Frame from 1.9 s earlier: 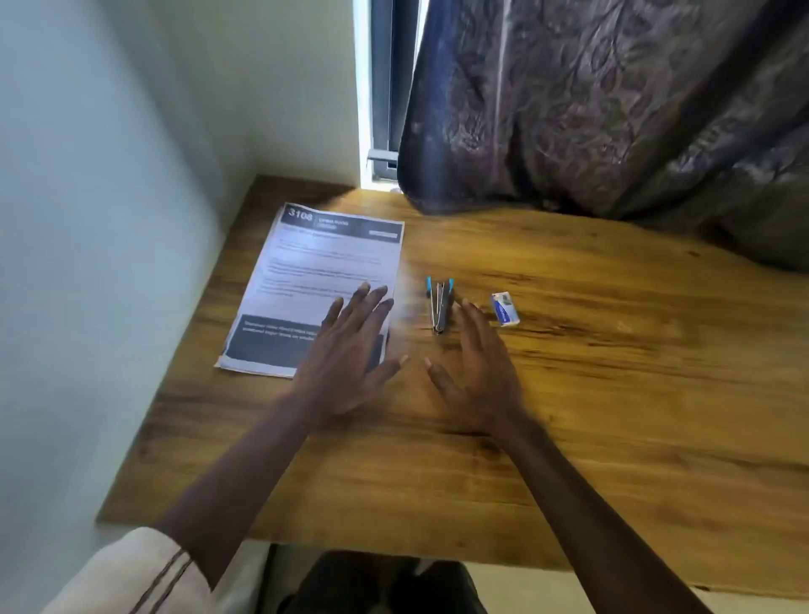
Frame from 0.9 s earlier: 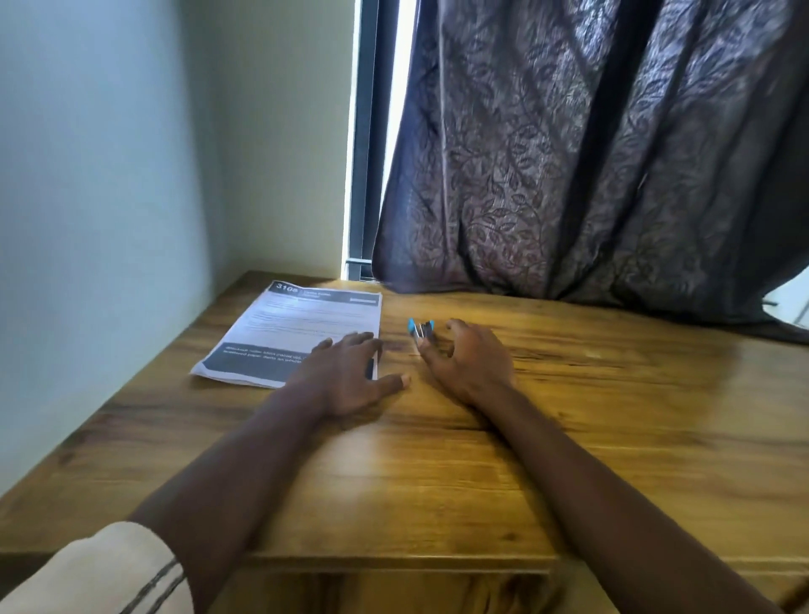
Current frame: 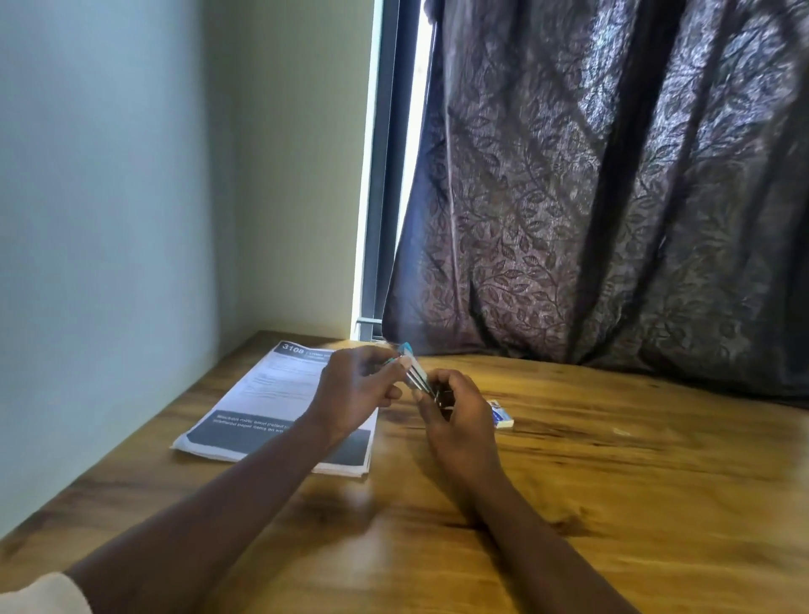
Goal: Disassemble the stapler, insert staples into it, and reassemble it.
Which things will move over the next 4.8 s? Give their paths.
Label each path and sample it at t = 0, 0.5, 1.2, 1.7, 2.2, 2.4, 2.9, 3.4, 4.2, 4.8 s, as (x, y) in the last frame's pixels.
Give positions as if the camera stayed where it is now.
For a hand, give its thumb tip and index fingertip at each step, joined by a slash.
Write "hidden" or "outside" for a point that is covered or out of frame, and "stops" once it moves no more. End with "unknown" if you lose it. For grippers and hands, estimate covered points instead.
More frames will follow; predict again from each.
metal stapler with blue tips: (418, 373) (400, 384) (403, 374) (428, 401) (422, 377) (407, 383) (393, 384) (398, 383) (392, 411) (403, 394)
left hand: (405, 358)/(405, 362) (402, 380)/(410, 381) (404, 370)/(411, 368) (411, 370)/(415, 371) (364, 348)/(372, 344) (343, 346)/(355, 341) (378, 373)/(393, 363) (386, 372)/(404, 353) (382, 393)/(401, 380) (400, 378)/(405, 386)
right hand: (417, 394)/(420, 379) (398, 392)/(401, 375) (406, 380)/(404, 368) (445, 374)/(435, 380) (467, 381)/(474, 372) (451, 395)/(438, 386) (400, 390)/(396, 405) (402, 377)/(400, 399) (401, 387)/(391, 419) (405, 387)/(406, 413)

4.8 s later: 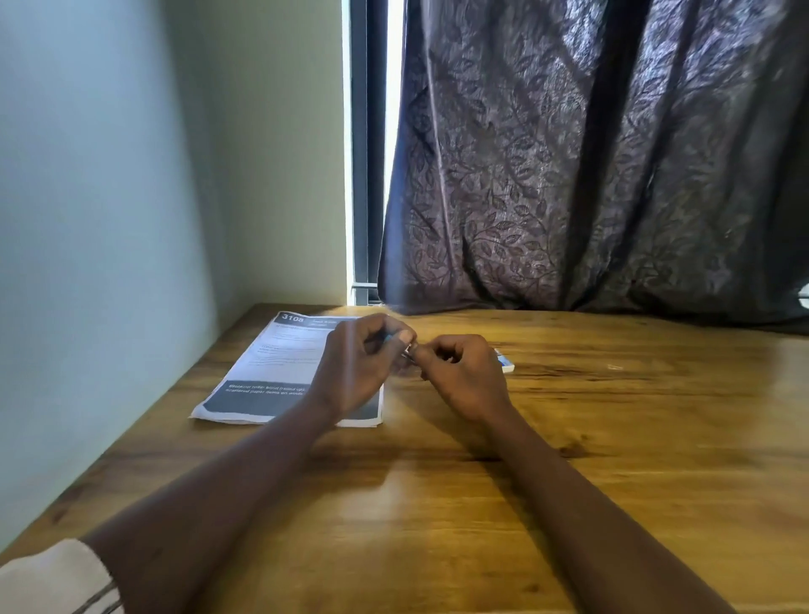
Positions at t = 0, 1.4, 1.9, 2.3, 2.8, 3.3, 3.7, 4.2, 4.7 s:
metal stapler with blue tips: (407, 349) (426, 371) (426, 377) (426, 382) (427, 384) (427, 387) (426, 389) (434, 385) (453, 385)
left hand: (404, 333)/(410, 340) (398, 318)/(405, 315) (400, 337)/(404, 318) (406, 344)/(411, 317) (417, 368)/(423, 359) (418, 369)/(425, 362) (428, 374)/(421, 370) (409, 354)/(410, 356) (404, 380)/(418, 380)
right hand: (411, 340)/(413, 365) (418, 356)/(415, 356) (418, 370)/(406, 367) (416, 373)/(407, 365) (424, 378)/(406, 362) (430, 376)/(416, 359) (438, 382)/(426, 354) (440, 370)/(434, 348) (458, 370)/(452, 347)

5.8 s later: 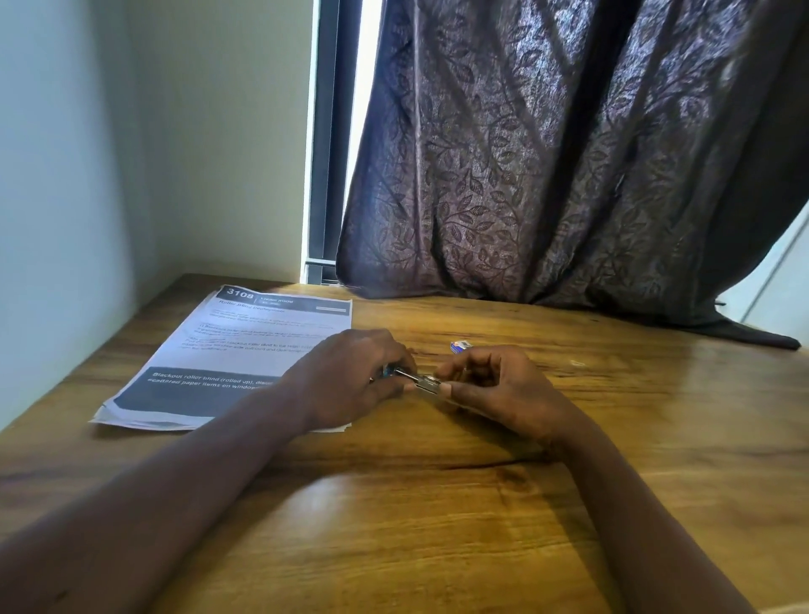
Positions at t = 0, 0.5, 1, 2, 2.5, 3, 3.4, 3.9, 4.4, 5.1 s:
metal stapler with blue tips: (426, 382) (459, 396) (440, 394) stops
small blue and white staple box: (460, 347) (460, 347) (416, 319) (400, 327) (404, 330) (412, 329) (413, 329) (415, 327) (412, 333) (410, 343)
left hand: (411, 380)/(417, 368) (424, 398)/(417, 377) (396, 330)/(388, 296) (377, 331)/(382, 308) (373, 333)/(384, 308) (369, 327)/(384, 312) (370, 328)/(383, 313) (383, 344)/(387, 321) (377, 341)/(376, 339) (389, 354)/(380, 343)
right hand: (445, 388)/(439, 376) (486, 339)/(484, 345) (420, 335)/(418, 310) (419, 334)/(407, 317) (426, 338)/(412, 321) (431, 329)/(423, 318) (433, 328)/(424, 318) (432, 329)/(425, 317) (429, 334)/(419, 324) (426, 341)/(417, 332)

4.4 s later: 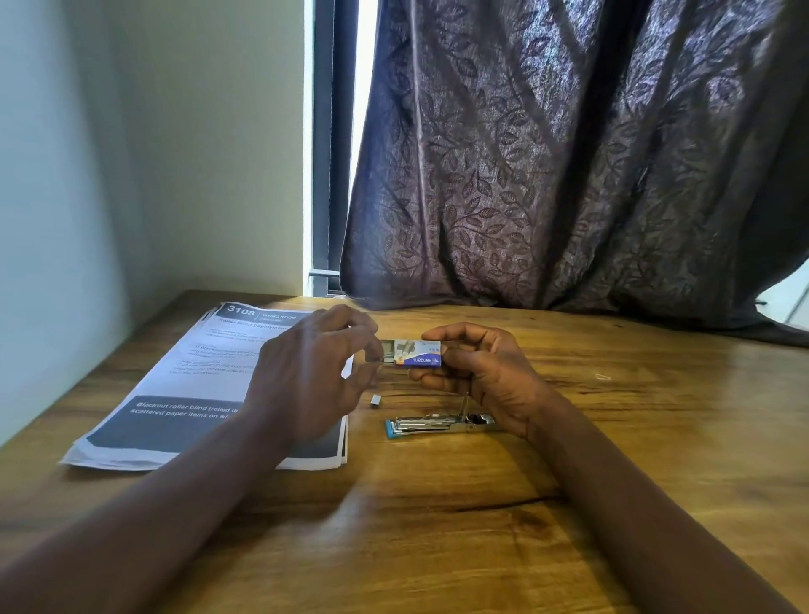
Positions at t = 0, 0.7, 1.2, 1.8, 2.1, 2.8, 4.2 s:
small blue and white staple box: (415, 353) (413, 364) (411, 369) (412, 369) (412, 372) (415, 375) (464, 331)
left hand: (376, 363)/(376, 361) (391, 377)/(381, 364) (388, 389)/(378, 378) (379, 364)/(376, 367) (382, 369)/(377, 368) (378, 376)/(387, 369) (423, 375)/(432, 367)
right hand: (434, 353)/(424, 342) (432, 361)/(422, 352) (425, 367)/(419, 357) (425, 371)/(418, 359) (426, 373)/(418, 362) (427, 372)/(417, 363) (482, 344)/(473, 328)

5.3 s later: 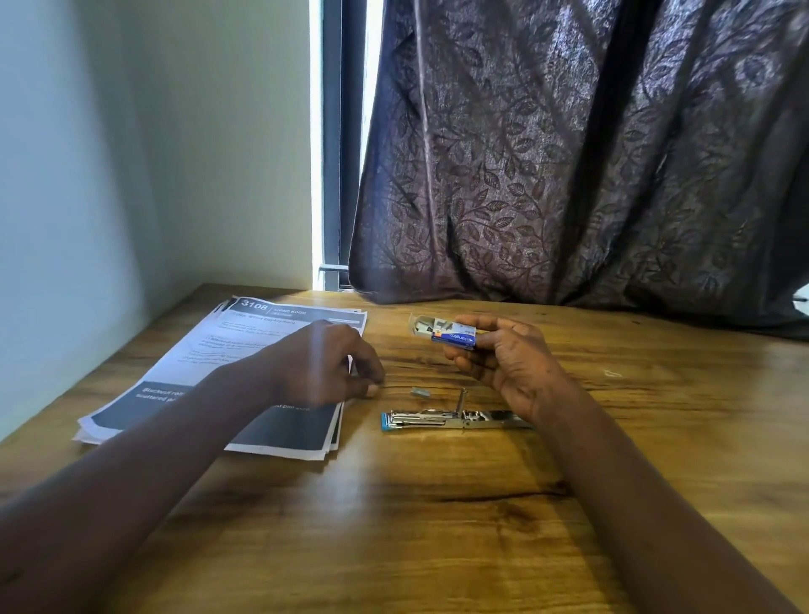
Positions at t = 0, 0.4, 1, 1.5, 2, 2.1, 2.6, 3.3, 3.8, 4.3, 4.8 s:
small blue and white staple box: (449, 332) (433, 334) (418, 341) (414, 345) (410, 345) (411, 344) (414, 336) (411, 326) (420, 335) (443, 340) (461, 373)
left hand: (376, 384)/(384, 377) (384, 335)/(383, 323) (381, 331)/(383, 327) (385, 338)/(383, 332) (383, 328)/(384, 322) (378, 325)/(383, 320) (384, 330)/(382, 316) (385, 324)/(393, 310) (411, 350)/(401, 324) (432, 368)/(429, 334) (418, 389)/(428, 380)
right hand: (470, 345)/(455, 325) (452, 344)/(440, 326) (435, 350)/(425, 335) (433, 353)/(421, 338) (431, 350)/(420, 337) (432, 350)/(420, 337) (436, 339)/(419, 329) (429, 331)/(424, 319) (432, 318)/(435, 325) (434, 337)/(463, 346) (452, 355)/(483, 357)

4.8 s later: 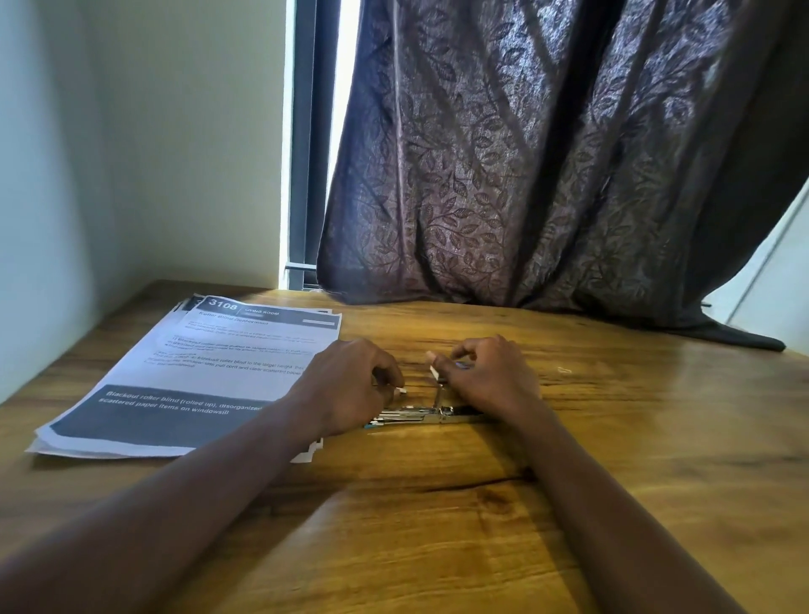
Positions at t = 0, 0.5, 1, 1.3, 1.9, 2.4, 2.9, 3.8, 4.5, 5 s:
metal stapler with blue tips: (430, 415) (417, 413) (436, 386) (433, 386) (435, 388) (431, 373) (417, 382) (409, 368) (393, 353) (421, 363)
longer strip of staples: (401, 390) (399, 366) hidden hidden hidden hidden hidden hidden hidden hidden
left hand: (395, 388)/(404, 379) (397, 359)/(405, 356) (406, 368)/(413, 365) (396, 365)/(404, 362) (405, 374)/(401, 365) (403, 372)/(398, 366) (399, 383)/(409, 373) (381, 353)/(389, 347) (363, 323)/(354, 313) (431, 378)/(426, 341)
right hand: (425, 355)/(452, 357) (424, 415)/(425, 398) (425, 395)/(427, 372) (420, 394)/(424, 371) (420, 392)/(422, 372) (436, 379)/(432, 358) (438, 380)/(427, 356) (437, 378)/(421, 349) (432, 375)/(439, 337) (414, 380)/(436, 353)

